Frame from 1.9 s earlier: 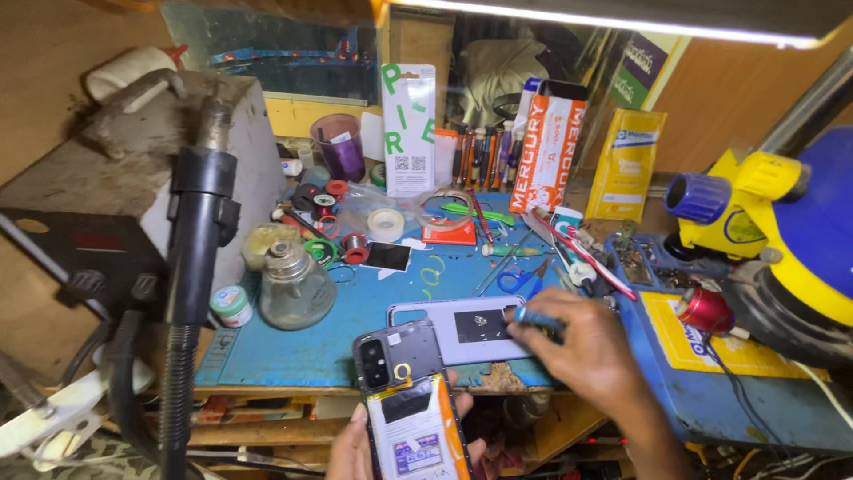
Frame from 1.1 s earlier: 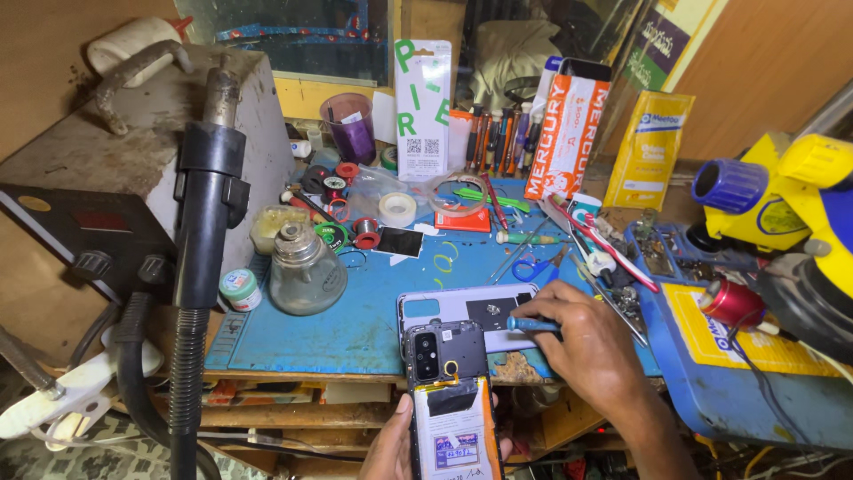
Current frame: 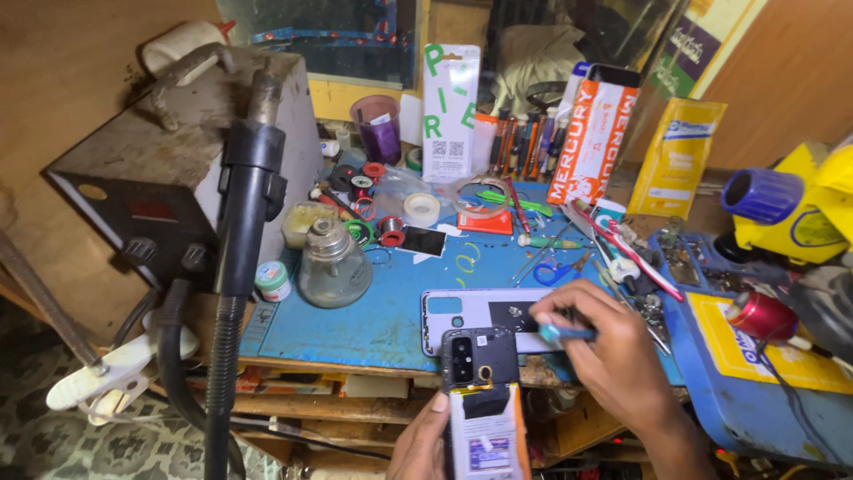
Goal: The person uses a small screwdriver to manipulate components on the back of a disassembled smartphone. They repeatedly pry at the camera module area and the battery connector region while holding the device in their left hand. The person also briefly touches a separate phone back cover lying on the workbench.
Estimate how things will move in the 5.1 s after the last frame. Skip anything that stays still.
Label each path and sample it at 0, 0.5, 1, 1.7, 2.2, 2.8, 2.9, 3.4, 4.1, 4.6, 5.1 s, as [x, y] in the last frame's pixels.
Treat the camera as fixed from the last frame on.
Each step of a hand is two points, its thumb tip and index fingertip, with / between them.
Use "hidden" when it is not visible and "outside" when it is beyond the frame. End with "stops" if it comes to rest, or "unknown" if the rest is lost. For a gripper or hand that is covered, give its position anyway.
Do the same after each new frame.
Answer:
smartphone with exposed battery: [485, 421] [489, 431] [494, 442] [494, 442] [487, 433] [468, 424] [466, 424] [475, 428] [476, 428] [474, 428] [480, 436]
small teal precision screwdriver: [568, 335] [513, 425] [523, 411] [522, 416] [555, 399] [498, 371] [498, 371] [505, 359] [504, 364] [500, 371] [491, 406]
left hand: [438, 397]/[466, 375] [450, 412]/[467, 391] [445, 401]/[469, 374] [444, 408]/[468, 383] [439, 401]/[461, 378] [415, 396]/[438, 370] [414, 397]/[439, 369] [422, 400]/[449, 367] [428, 397]/[454, 377] [426, 399]/[453, 378] [437, 406]/[458, 375]
right hand: [552, 318]/[543, 310] [477, 400]/[480, 384] [482, 390]/[478, 379] [475, 403]/[474, 387] [554, 421]/[527, 381] [483, 385]/[549, 338] [482, 386]/[548, 339] [496, 373]/[553, 313] [486, 380]/[550, 326] [481, 386]/[545, 334] [465, 416]/[521, 385]

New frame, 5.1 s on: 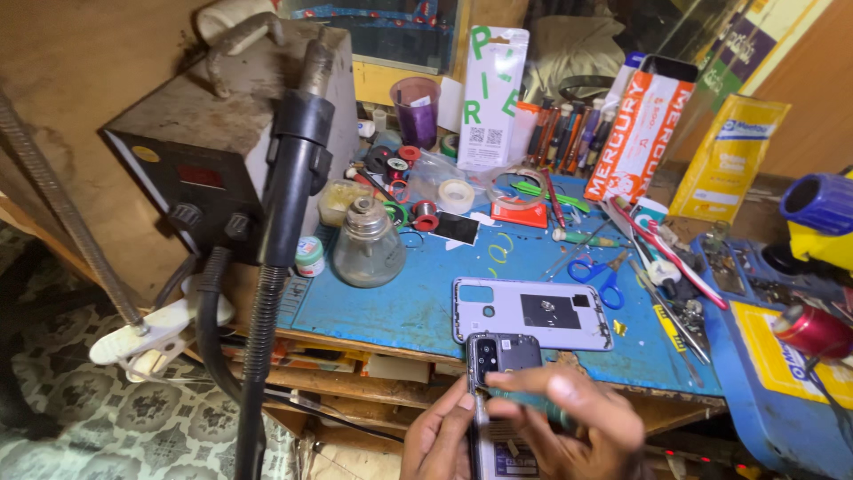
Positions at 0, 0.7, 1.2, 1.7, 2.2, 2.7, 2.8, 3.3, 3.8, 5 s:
smartphone with exposed battery: [507, 427] [501, 422] [499, 429] [499, 432] [495, 433] [492, 424] [493, 426] [481, 425] [494, 414] [496, 412]
small teal precision screwdriver: [530, 399] [483, 352] [460, 358] [460, 362] [465, 347] [483, 346] [478, 357] [460, 357] [589, 306] [592, 322]
left hand: [465, 394]/[486, 364] [456, 395]/[473, 361] [450, 397]/[468, 362] [449, 393]/[464, 348] [448, 391]/[467, 357] [447, 393]/[466, 359] [450, 392]/[468, 357] [446, 402]/[457, 365] [448, 384]/[466, 352] [472, 398]/[473, 359]
right hand: [499, 406]/[568, 380] [468, 371]/[504, 317] [462, 385]/[462, 320] [451, 385]/[456, 326] [462, 375]/[470, 296] [478, 369]/[513, 302] [468, 380]/[492, 310] [452, 388]/[465, 320] [572, 319]/[576, 297] [584, 325]/[583, 315]

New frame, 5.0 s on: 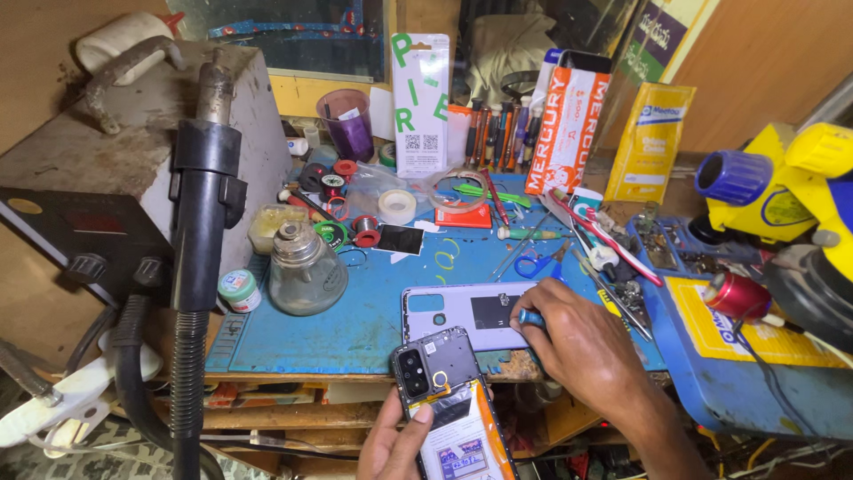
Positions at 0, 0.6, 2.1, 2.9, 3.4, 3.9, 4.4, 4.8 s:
smartphone with exposed battery: [453, 421] [452, 423] [433, 412] [440, 418] stops
small teal precision screwdriver: [532, 319] [514, 369] [510, 304] [495, 324] [467, 357] [478, 347] [467, 351] [471, 344]
left hand: [427, 411]/[427, 370] [428, 418]/[416, 361] [423, 418]/[407, 362] [427, 420]/[413, 364] [428, 418]/[408, 362] [431, 418]/[415, 363] stops
right hand: [525, 323]/[524, 313] [487, 377]/[482, 371] [489, 339]/[554, 242] [473, 356]/[537, 278] [460, 379]/[496, 332] [462, 371]/[500, 316] [453, 374]/[488, 328] [451, 365]/[493, 318]

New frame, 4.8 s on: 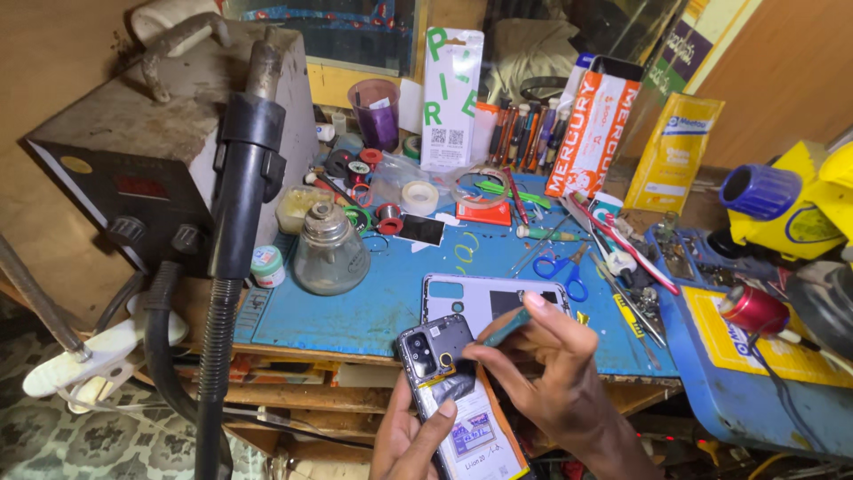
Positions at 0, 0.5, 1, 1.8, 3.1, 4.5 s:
smartphone with exposed battery: [461, 404] [458, 402] [457, 401] [466, 401] [499, 441] [501, 449]
small teal precision screwdriver: [500, 333] [495, 338] [570, 313] [566, 309] [565, 377] [573, 355]
left hand: [450, 407]/[434, 348] [449, 405]/[433, 345] [446, 408]/[430, 349] [458, 406]/[445, 350] [478, 414]/[488, 382] [477, 415]/[496, 393]
right hand: [476, 353]/[527, 308] [473, 354]/[529, 310] [540, 321]/[539, 308] [546, 318]/[557, 305] [514, 366]/[515, 355] [521, 381]/[515, 368]

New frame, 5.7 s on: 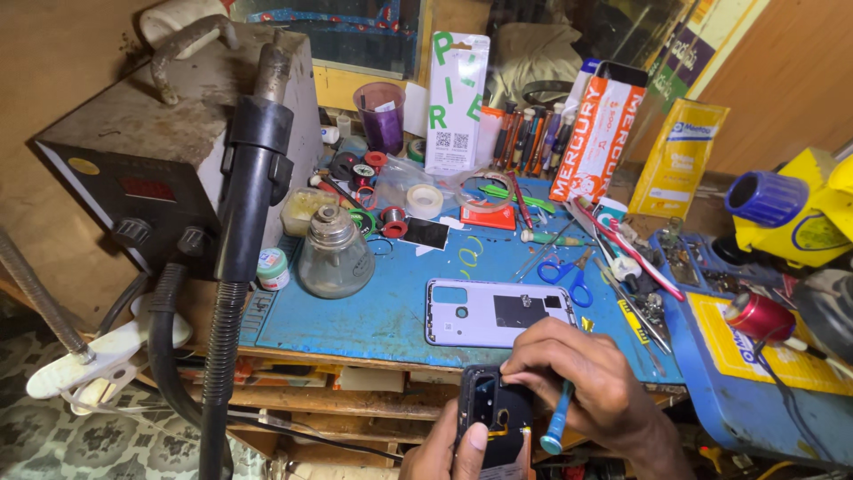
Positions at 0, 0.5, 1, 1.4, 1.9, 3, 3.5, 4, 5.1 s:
smartphone with exposed battery: [496, 451] [496, 447] [488, 438] [488, 438] [486, 440] [486, 445] [489, 447] [485, 449] [424, 371]
small teal precision screwdriver: [560, 413] [568, 407] [554, 323] [551, 314] [528, 345] [526, 348] [524, 339] [520, 348] [558, 335]
left hand: [475, 423]/[481, 393] [485, 429]/[486, 395] [464, 404]/[486, 386] [460, 405]/[486, 385] [463, 408]/[479, 382] [466, 414]/[479, 386] [466, 413]/[482, 387] [466, 419]/[474, 384] [444, 399]/[408, 323]
right hand: [508, 378]/[518, 362] [519, 385]/[525, 369] [551, 347]/[533, 319] [541, 333]/[611, 262] [513, 361]/[578, 312] [501, 370]/[554, 309] [500, 367]/[549, 303] [498, 365]/[544, 307] [554, 338]/[545, 319]

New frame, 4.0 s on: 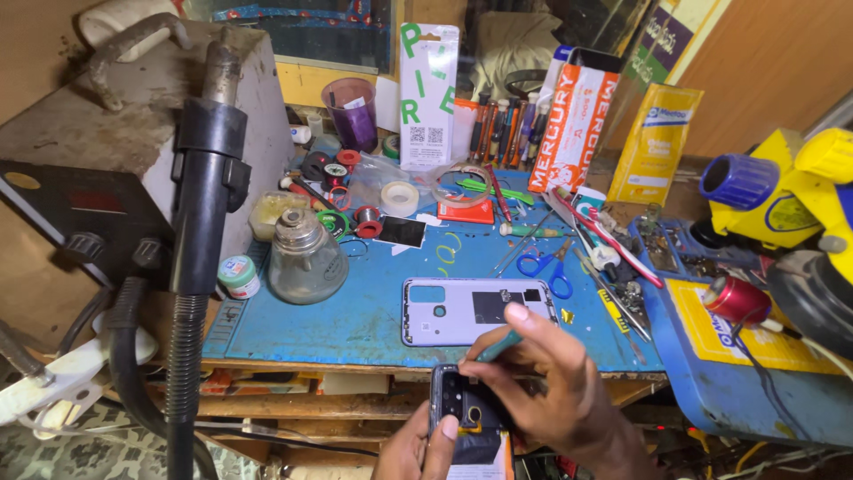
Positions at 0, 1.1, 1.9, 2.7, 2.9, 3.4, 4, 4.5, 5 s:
smartphone with exposed battery: [472, 448] [403, 375] [404, 351] [410, 355] [412, 355] [405, 355] [415, 361] [417, 359] [403, 361]
small teal precision screwdriver: [496, 348] [538, 331] [540, 460] [538, 477] [544, 471] [572, 463] [547, 414] [536, 444] [529, 415]
left hand: [451, 420]/[459, 382] [423, 403]/[387, 327] [442, 433]/[387, 336] [445, 436]/[396, 342] [448, 436]/[393, 340] [453, 433]/[389, 339] [458, 443]/[400, 341] [468, 440]/[405, 353] [462, 430]/[393, 357]
right hand: [477, 365]/[517, 306] [534, 334]/[524, 315] [482, 416]/[484, 399] [473, 433]/[468, 419] [477, 431]/[472, 410] [537, 445]/[544, 428] [511, 430]/[617, 380] [507, 439]/[600, 410] [504, 427]/[586, 382]

